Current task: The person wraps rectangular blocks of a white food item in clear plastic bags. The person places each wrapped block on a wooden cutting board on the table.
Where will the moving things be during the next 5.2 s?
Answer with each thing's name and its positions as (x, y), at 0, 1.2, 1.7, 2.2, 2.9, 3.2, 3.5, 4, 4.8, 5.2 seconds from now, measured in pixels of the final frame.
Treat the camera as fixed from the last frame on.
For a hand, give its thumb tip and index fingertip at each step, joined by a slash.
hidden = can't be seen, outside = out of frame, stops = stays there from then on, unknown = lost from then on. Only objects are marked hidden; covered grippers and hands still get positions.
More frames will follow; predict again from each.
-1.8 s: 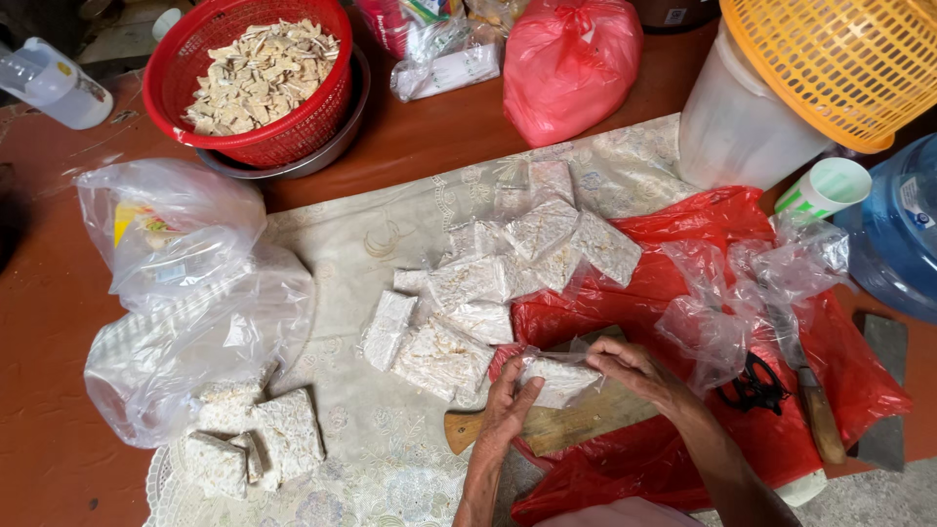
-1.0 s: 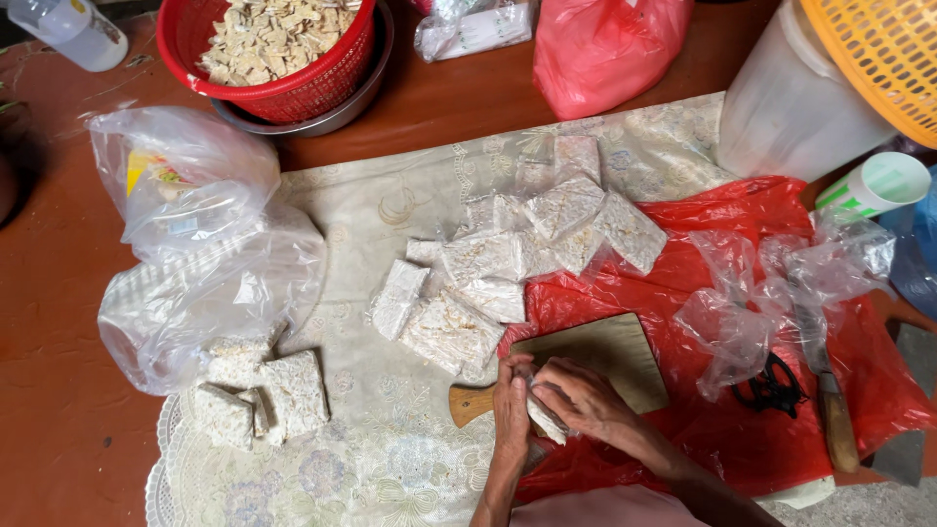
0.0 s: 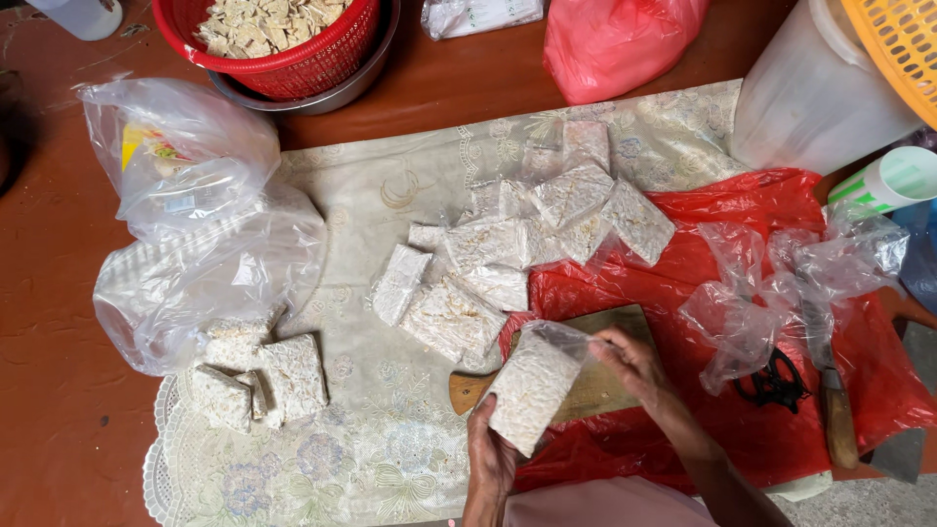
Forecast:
white tempeh block: (530, 392) (331, 391) (247, 383) (256, 394) stops
white tempeh block: (572, 193) (572, 193) (572, 193) (567, 206) (532, 240) (522, 325) (544, 353) (546, 343) (582, 367) (545, 379)
clear plastic wrapper: (553, 348) (802, 270) (844, 286) stops
clear plastic wrapper: (572, 193) (572, 193) (572, 193) (567, 206) (532, 240) (525, 328) (548, 358) (557, 337) (587, 372) (550, 382)
left hand: (491, 398)/(506, 384) (321, 419)/(309, 399) (313, 383)/(281, 367) (514, 317)/(513, 291) (544, 262)/(519, 235) (506, 297)/(503, 281) (532, 325)/(531, 316) (536, 323)/(535, 310) (572, 343)/(574, 333) (551, 367)/(531, 345)
right hand: (586, 340)/(579, 340) (798, 256)/(804, 248) (567, 231)/(557, 196) (591, 205)/(574, 185) (553, 247)/(520, 225) (544, 302)/(537, 281) (552, 308)/(548, 299) (588, 306)/(576, 299) (596, 336)/(585, 341) (545, 355)/(542, 349)

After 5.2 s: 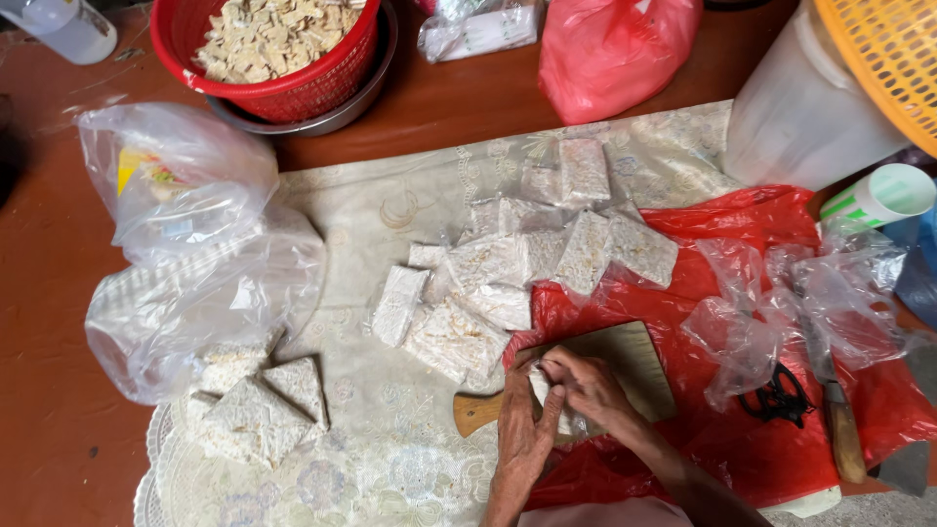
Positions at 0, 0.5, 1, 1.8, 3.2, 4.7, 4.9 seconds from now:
white tempeh block: (548, 397) (524, 405) (507, 396) (537, 379) (531, 369) (195, 418) (195, 418)
white tempeh block: (643, 249) (643, 249) (643, 249) (643, 249) (643, 249) (628, 280) (579, 330)
clear plastic wrapper: (553, 400) (530, 400) (514, 392) (548, 363) (558, 312) (821, 242) (821, 242)
clear plastic wrapper: (643, 249) (643, 249) (643, 249) (643, 249) (643, 249) (628, 280) (579, 330)
left hand: (554, 384)/(532, 362) (502, 410)/(499, 395) (483, 402)/(478, 388) (530, 405)/(522, 377) (517, 388)/(510, 362) (339, 386)/(339, 363) (536, 363)/(517, 326)
right hand: (547, 373)/(543, 366) (557, 367)/(558, 364) (588, 361)/(586, 352) (577, 351)/(571, 331) (599, 312)/(586, 289) (629, 293)/(643, 256) (586, 340)/(592, 293)

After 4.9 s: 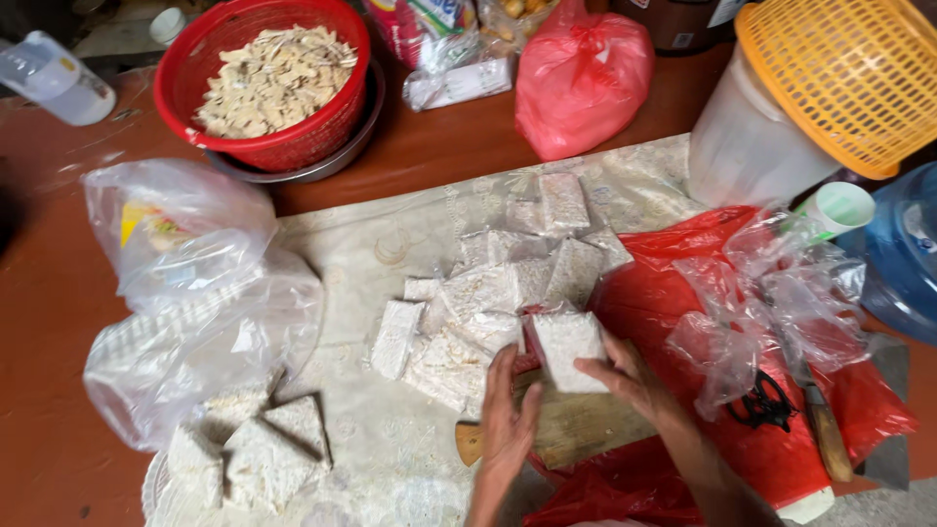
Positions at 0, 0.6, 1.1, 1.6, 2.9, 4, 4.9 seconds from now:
white tempeh block: (571, 351) (524, 395) (547, 411) (548, 412) (575, 391) (564, 382) (574, 399)
clear plastic wrapper: (571, 351) (524, 395) (547, 408) (547, 410) (577, 387) (564, 380) (575, 399)
left hand: (532, 387)/(511, 352) (519, 377)/(502, 336) (523, 353)/(550, 355) (540, 382)/(537, 367) (560, 382)/(563, 365) (536, 370)/(544, 348) (549, 392)/(554, 368)
right hand: (579, 361)/(580, 316) (551, 403)/(537, 356) (549, 362)/(548, 357) (558, 371)/(554, 357) (598, 361)/(586, 360) (584, 369)/(573, 366) (565, 377)/(565, 377)

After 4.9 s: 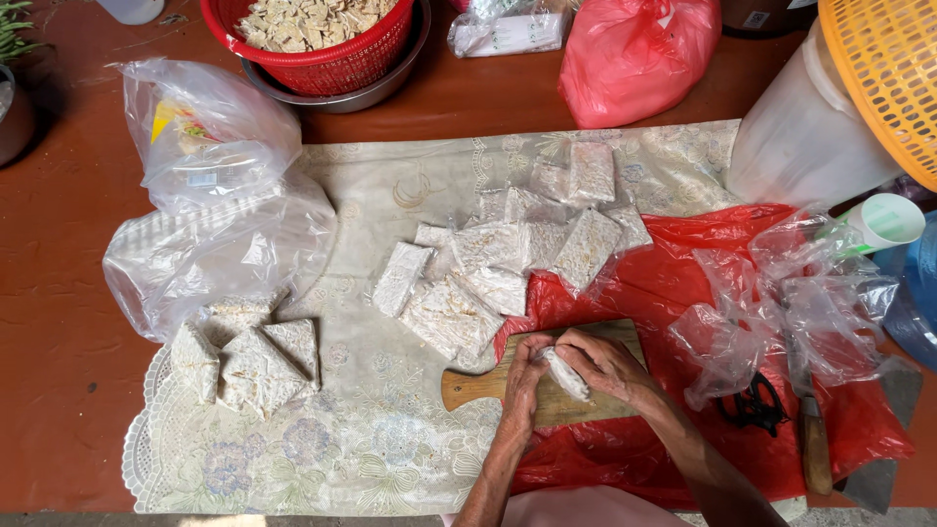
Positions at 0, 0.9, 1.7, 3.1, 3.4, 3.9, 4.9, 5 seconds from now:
white tempeh block: (565, 373) (534, 391) (537, 380) (403, 368) (260, 366) stops
white tempeh block: (586, 249) (586, 249) (586, 249) (586, 249) (586, 249) (586, 249) (568, 317) (551, 340)
clear plastic wrapper: (565, 373) (537, 385) (541, 376) (800, 272) (823, 294) stops
clear plastic wrapper: (586, 249) (586, 249) (586, 249) (586, 249) (586, 249) (586, 249) (568, 317) (552, 338)
left hand: (542, 363)/(551, 341) (512, 396)/(513, 379) (513, 390)/(520, 380) (387, 393)/(369, 372) (254, 387)/(229, 367) (347, 359)/(335, 341) (562, 339)/(541, 302) (550, 352)/(544, 328)
right hand: (561, 351)/(560, 351) (570, 370)/(567, 364) (562, 400)/(563, 393) (872, 265)/(872, 263) (704, 343)/(700, 331) (624, 370)/(618, 343) (584, 321)/(571, 327) (592, 331)/(580, 311)

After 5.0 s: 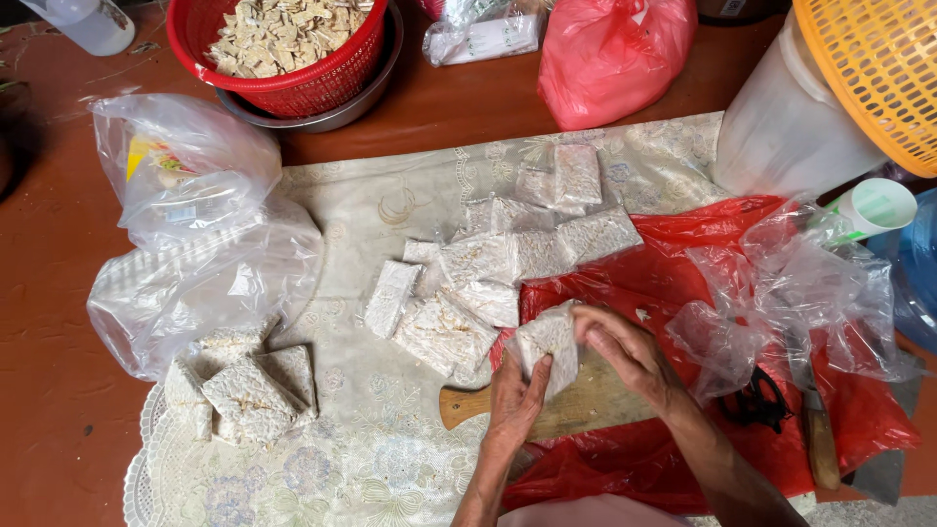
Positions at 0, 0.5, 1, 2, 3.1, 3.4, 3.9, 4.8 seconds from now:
white tempeh block: (548, 348) (566, 378) (562, 368) (574, 375) (541, 399) (530, 403) (546, 389) (545, 388)
clear plastic wrapper: (549, 346) (568, 376) (570, 354) (570, 368) (536, 386) (530, 397) (551, 380) (567, 342)
left hand: (549, 358)/(541, 333) (563, 380)/(556, 347) (557, 376)/(557, 343) (565, 371)/(562, 339) (496, 389)/(498, 368) (519, 403)/(507, 378) (530, 407)/(521, 372) (529, 399)/(527, 368)
right hand: (589, 335)/(575, 316) (586, 334)/(581, 337) (604, 327)/(590, 330) (587, 337)/(581, 341) (562, 382)/(557, 367) (548, 377)/(543, 359) (567, 340)/(568, 331) (599, 327)/(589, 301)

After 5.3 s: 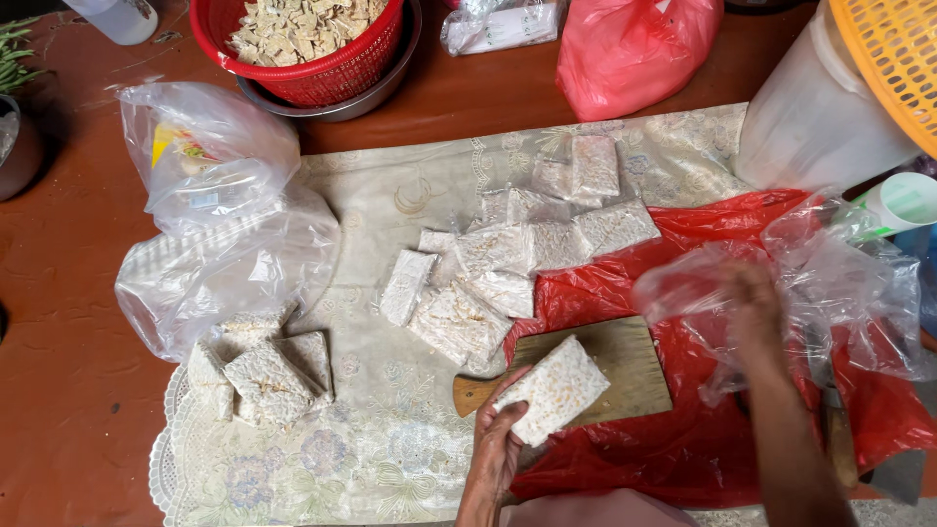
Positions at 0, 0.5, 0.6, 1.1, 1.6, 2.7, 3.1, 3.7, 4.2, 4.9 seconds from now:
white tempeh block: (552, 389) (291, 418) (192, 440) (205, 412) (198, 402) stops
white tempeh block in plastic: (558, 244) (558, 244) (558, 244) (558, 224) (525, 337) (538, 350) (529, 346) (515, 331) (507, 330) (547, 383)
clear plastic wrapper: (695, 285) (774, 294) stops
left hand: (527, 405)/(528, 370) (290, 429)/(271, 401) (219, 438)/(188, 417) (220, 398)/(181, 396) (507, 356)/(508, 326) (517, 352)/(510, 340) (509, 347)/(508, 331) (516, 353)/(506, 321) (483, 341)/(492, 326) (470, 354)/(519, 342)
right hand: (734, 270)/(719, 273) (705, 268)/(716, 244) (610, 281)/(616, 253) (578, 244)/(584, 200) (565, 331)/(550, 290) (563, 347)/(562, 314) (560, 317)/(560, 307) (538, 331)/(552, 299) (564, 320)/(558, 305) (584, 338)/(567, 301)

